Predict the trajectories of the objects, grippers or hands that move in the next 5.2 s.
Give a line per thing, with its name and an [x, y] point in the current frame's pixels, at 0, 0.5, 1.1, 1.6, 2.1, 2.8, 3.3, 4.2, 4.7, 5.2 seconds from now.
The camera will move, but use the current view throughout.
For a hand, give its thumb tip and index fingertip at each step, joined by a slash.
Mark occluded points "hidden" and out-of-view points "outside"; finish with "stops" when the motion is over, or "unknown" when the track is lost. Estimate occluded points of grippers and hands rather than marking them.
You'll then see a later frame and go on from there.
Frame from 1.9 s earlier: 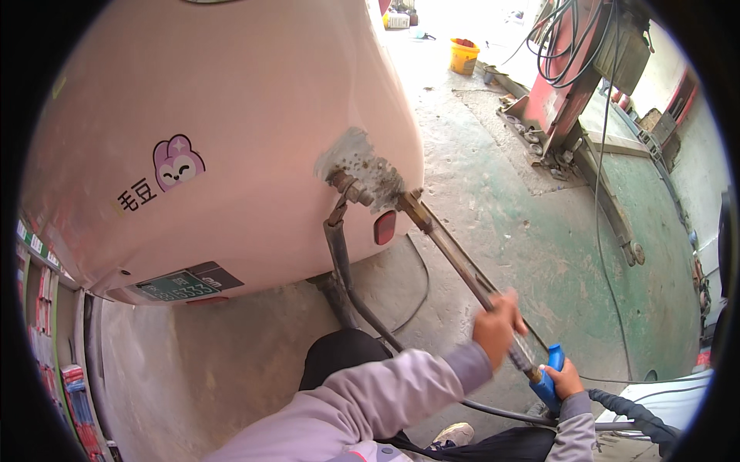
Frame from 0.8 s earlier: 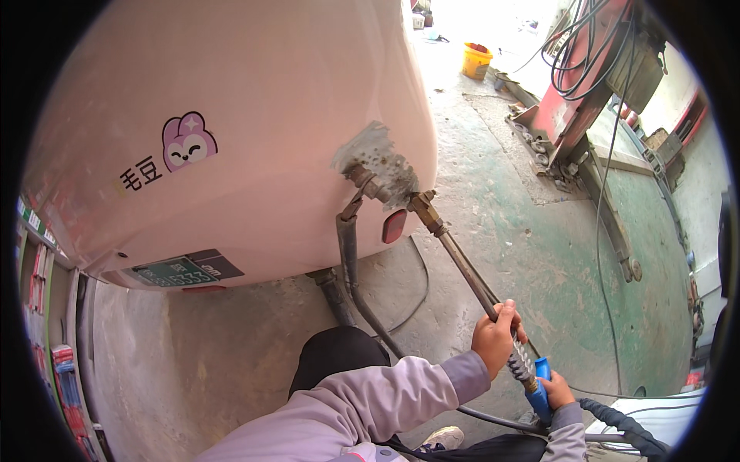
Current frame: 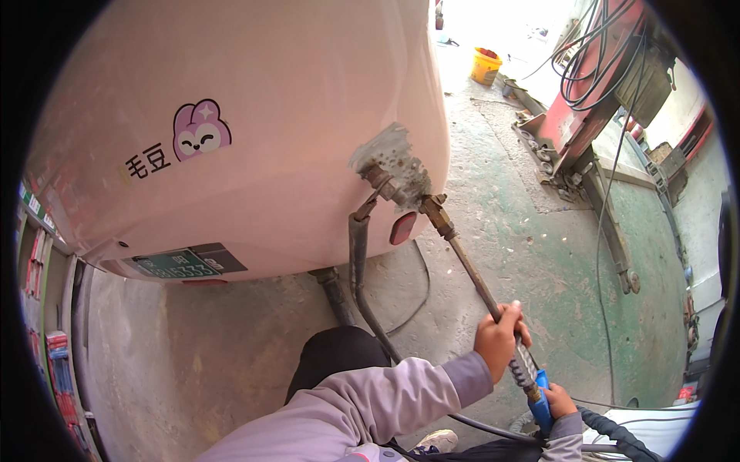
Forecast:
slide-hammer dent puller with blue handle: [488, 303] [489, 331] [493, 303] [497, 302] [502, 305] [504, 310] [503, 311] [498, 311] stops
left hand: [513, 299]/[519, 316] [533, 336]/[530, 349] [509, 306]/[529, 330] [512, 303]/[537, 329] [516, 294]/[543, 322] [548, 318]/[546, 330] [479, 235]/[475, 264] [475, 231]/[467, 268] [466, 238]/[473, 272] [483, 260]/[506, 296]
right hand: [538, 388]/[537, 394] [537, 396]/[540, 404] [543, 393]/[538, 396] [561, 400]/[570, 394] [593, 401]/[613, 389] [589, 403]/[612, 392] [591, 399]/[622, 392] [575, 398]/[604, 386] stops

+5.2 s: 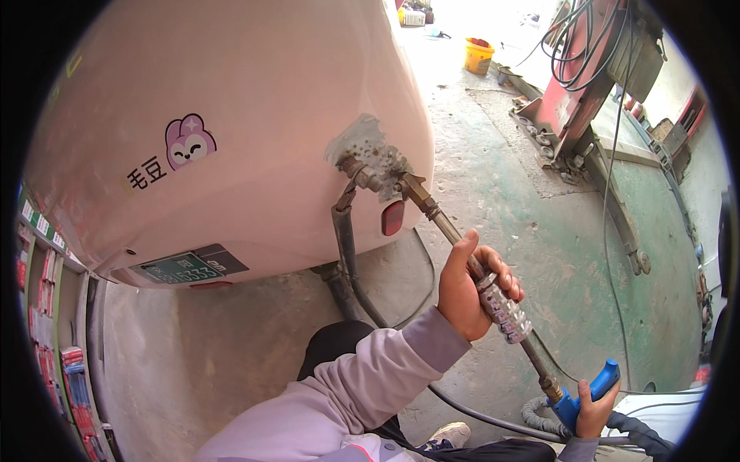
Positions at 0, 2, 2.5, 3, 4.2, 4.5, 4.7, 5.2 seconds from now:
slide-hammer dent puller with blue handle: [494, 295] [481, 296] [482, 297] [472, 292] [469, 295] [465, 295] stops
left hand: [473, 244]/[500, 278] [441, 221]/[458, 245] [465, 246]/[481, 263] [507, 278]/[513, 303] [447, 219]/[451, 257] [468, 241]/[468, 255] [479, 259]/[472, 249] [475, 256]/[464, 241]
right hand: [585, 384]/[615, 372] [568, 384]/[602, 368] [570, 385]/[604, 370] [570, 386]/[603, 369] [565, 384]/[599, 367] [569, 382]/[602, 368] stops

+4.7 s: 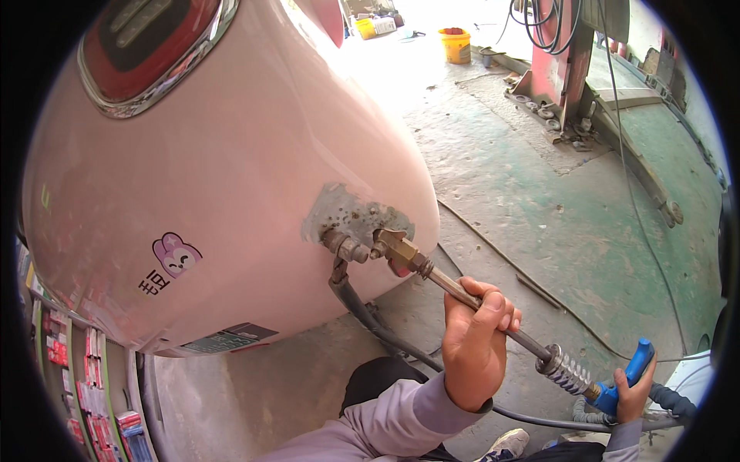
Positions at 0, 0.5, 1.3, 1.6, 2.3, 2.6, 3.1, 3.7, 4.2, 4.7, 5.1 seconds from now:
slide-hammer dent puller with blue handle: [495, 316] [492, 312] [495, 307] [500, 307] [501, 304] [503, 304] [503, 304] [510, 307] [510, 305] [508, 309] [504, 306]
left hand: [491, 298]/[482, 288] [487, 295]/[474, 279] [480, 283]/[466, 284] [484, 280]/[469, 284] [486, 280]/[468, 285] [485, 279]/[471, 283] [484, 278]/[469, 282] [569, 328]/[580, 322] [572, 333]/[582, 339] [449, 252]/[463, 301] [455, 257]/[474, 300]
right hand: [621, 374]/[654, 348] [620, 373]/[652, 346] [637, 363]/[672, 343] [645, 363]/[680, 345] [650, 360]/[684, 346] [653, 360]/[687, 346] [655, 362]/[687, 347] [652, 364]/[689, 349] [653, 362]/[689, 348] [659, 365]/[696, 353] [637, 356]/[670, 331]

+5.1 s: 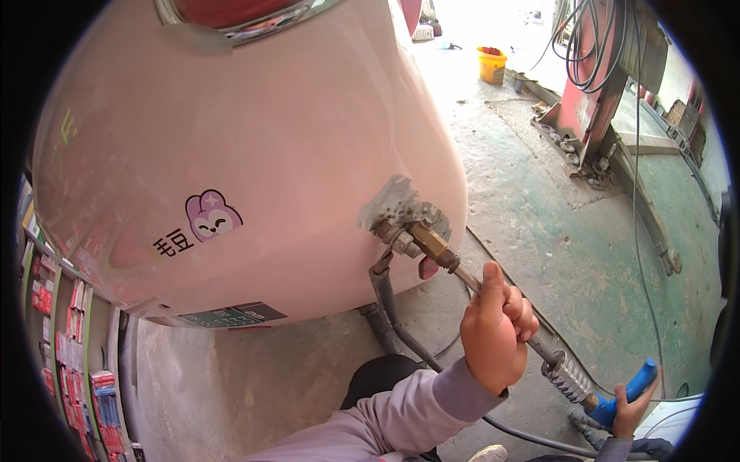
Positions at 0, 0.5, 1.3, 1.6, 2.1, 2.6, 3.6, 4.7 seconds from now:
slide-hammer dent puller with blue handle: [512, 321] [518, 319] [541, 308] [537, 315] [519, 332] [519, 328] [524, 325] [524, 324]
left hand: [488, 267]/[499, 309] [500, 271]/[499, 309] [562, 304]/[549, 285] [554, 308]/[548, 291] [526, 309]/[515, 305] [523, 305]/[512, 301] [518, 306]/[517, 301] [487, 260]/[486, 300]
right hand: [623, 387]/[655, 369] [615, 383]/[652, 365] [609, 392]/[641, 374] [611, 396]/[640, 380] [606, 397]/[637, 379] [600, 398]/[630, 378] [597, 399]/[626, 378] [612, 389]/[645, 377]

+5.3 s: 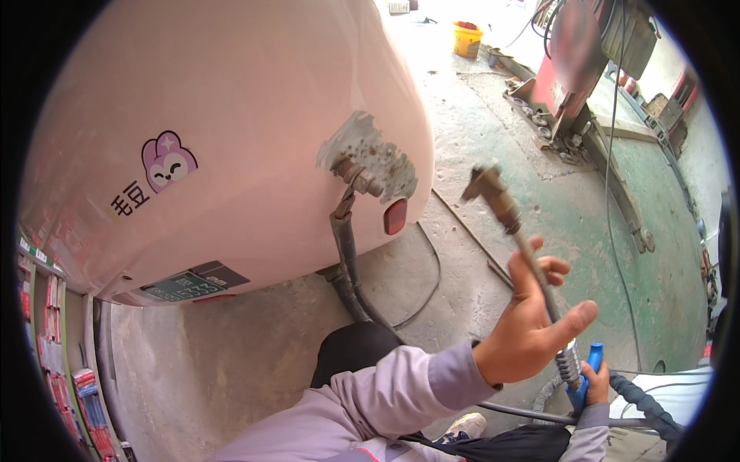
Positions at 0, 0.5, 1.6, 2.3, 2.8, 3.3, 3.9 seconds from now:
slide-hammer dent puller with blue handle: [540, 281] [588, 232] [656, 225] [562, 256] [504, 269] stops
ground clamp with black cable: [342, 208] [342, 208] [407, 232] [397, 223] [401, 224] stops
left hand: [584, 302]/[541, 245] [304, 260]/[294, 237] [409, 250]/[411, 270] [399, 240]/[410, 262] [404, 241]/[415, 264] [405, 242]/[417, 266] [406, 244]/[419, 269]
right hand: [582, 365]/[589, 355] [588, 350]/[569, 354] [594, 348]/[583, 342] [563, 375]/[562, 372] [557, 384]/[555, 375] stops

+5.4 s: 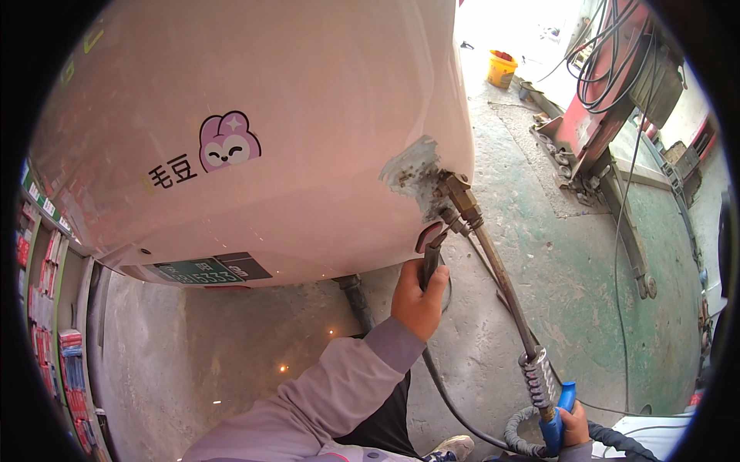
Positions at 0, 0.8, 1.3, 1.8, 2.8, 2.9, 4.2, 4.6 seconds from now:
slide-hammer dent puller with blue handle: [510, 300] [508, 301] [512, 304] [516, 334] [658, 349] [660, 347] [560, 303] [514, 319]
ground clamp with black cable: [435, 244] [455, 266] [455, 266] [455, 266] [462, 262] [459, 262] [517, 281] [503, 294]
left hand: [442, 270]/[436, 268] [539, 305]/[547, 335] [551, 330]/[553, 356] [559, 356]/[559, 376] [487, 285]/[468, 274] [475, 283]/[456, 272] [523, 304]/[508, 305] [515, 311]/[505, 307]
right hand: [559, 410]/[561, 405] [557, 408]/[564, 403] [562, 404]/[569, 399] [567, 407]/[574, 405] [590, 388]/[571, 396] [591, 387]/[573, 396] [563, 422]/[561, 405] [550, 430]/[552, 411]

